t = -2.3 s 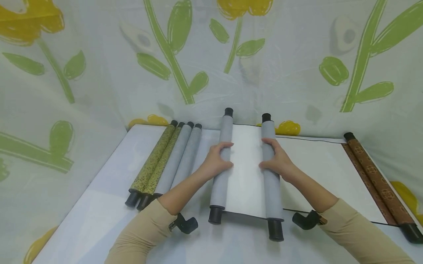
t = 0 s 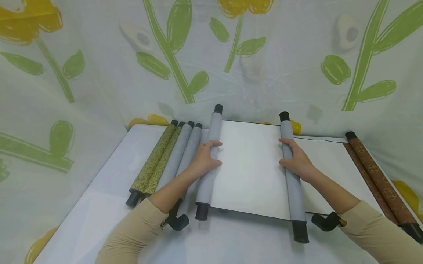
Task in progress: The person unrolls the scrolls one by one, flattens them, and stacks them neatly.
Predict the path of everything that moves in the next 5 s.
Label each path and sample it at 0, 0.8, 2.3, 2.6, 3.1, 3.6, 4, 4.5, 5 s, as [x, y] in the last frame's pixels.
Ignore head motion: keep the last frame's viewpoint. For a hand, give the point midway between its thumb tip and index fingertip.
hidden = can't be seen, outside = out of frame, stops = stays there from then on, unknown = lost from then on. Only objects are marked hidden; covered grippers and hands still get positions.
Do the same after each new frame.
gray scroll with black end caps: [251, 169] [252, 170] [255, 168] [256, 168] [256, 168] [256, 169] [257, 168] [258, 168] [261, 167]
left hand: [218, 153] [214, 152] [206, 150] [206, 151] [204, 148] stops
right hand: [281, 151] [285, 153] [301, 152] [302, 152] [306, 151] [310, 153] [315, 152] [317, 152] [323, 152]

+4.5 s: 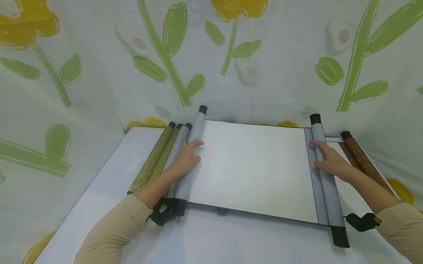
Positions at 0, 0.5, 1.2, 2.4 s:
right hand: [313, 152] [319, 152] [322, 150] [330, 151]

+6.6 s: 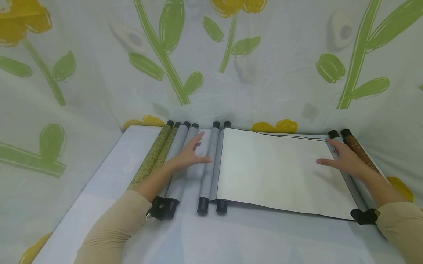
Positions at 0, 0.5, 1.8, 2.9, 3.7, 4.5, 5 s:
gray scroll with black end caps: [178, 155] [178, 155] [178, 155] [178, 155] [180, 169] [185, 165] [194, 160]
left hand: [206, 145] [198, 144] [174, 149] [175, 154] [182, 160] [185, 155] [189, 149]
right hand: [322, 150] [309, 148] [250, 148] [198, 147] [183, 155] [181, 152] [185, 145]

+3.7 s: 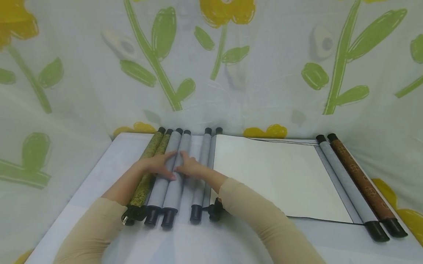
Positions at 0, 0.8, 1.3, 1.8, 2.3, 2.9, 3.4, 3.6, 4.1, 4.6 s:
gray scroll with black end caps: [170, 172] [175, 168] [182, 162] [190, 160] [209, 162] [224, 165] [225, 167] [226, 168] [228, 168] [231, 169]
left hand: [174, 165] [177, 159] [181, 154] [191, 153] [209, 153] [222, 155] [226, 156] [225, 157] [219, 156] [225, 160]
right hand: [176, 160] [173, 156] [177, 149] [187, 146] [206, 147] [229, 150] [232, 152] [235, 153] [245, 150] [244, 153]

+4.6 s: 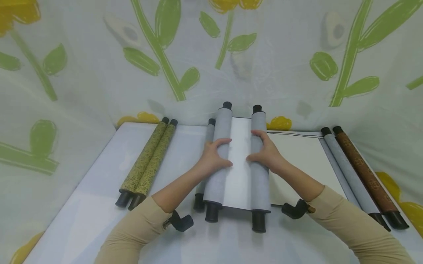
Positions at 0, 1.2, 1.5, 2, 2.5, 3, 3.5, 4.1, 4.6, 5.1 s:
left hand: [229, 152] [221, 150] [217, 147] [216, 152] [209, 150] [208, 150] [209, 149] [205, 147] [204, 149] [199, 146]
right hand: [249, 145] [258, 145] [262, 142] [261, 141] [267, 142] [271, 141] [277, 142] [281, 141] [283, 143] [290, 142]

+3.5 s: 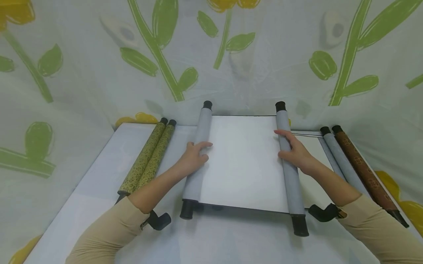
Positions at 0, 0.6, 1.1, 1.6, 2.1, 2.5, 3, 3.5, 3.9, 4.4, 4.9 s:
left hand: [208, 150] [204, 148] [203, 150] [198, 147] [197, 147] [192, 147] [192, 149] [187, 147] [187, 148] [181, 145] [180, 147]
right hand: [276, 142] [280, 141] [283, 143] [289, 142] [289, 143] [293, 142] [294, 146] [299, 145] [299, 146] [305, 144] [305, 146]

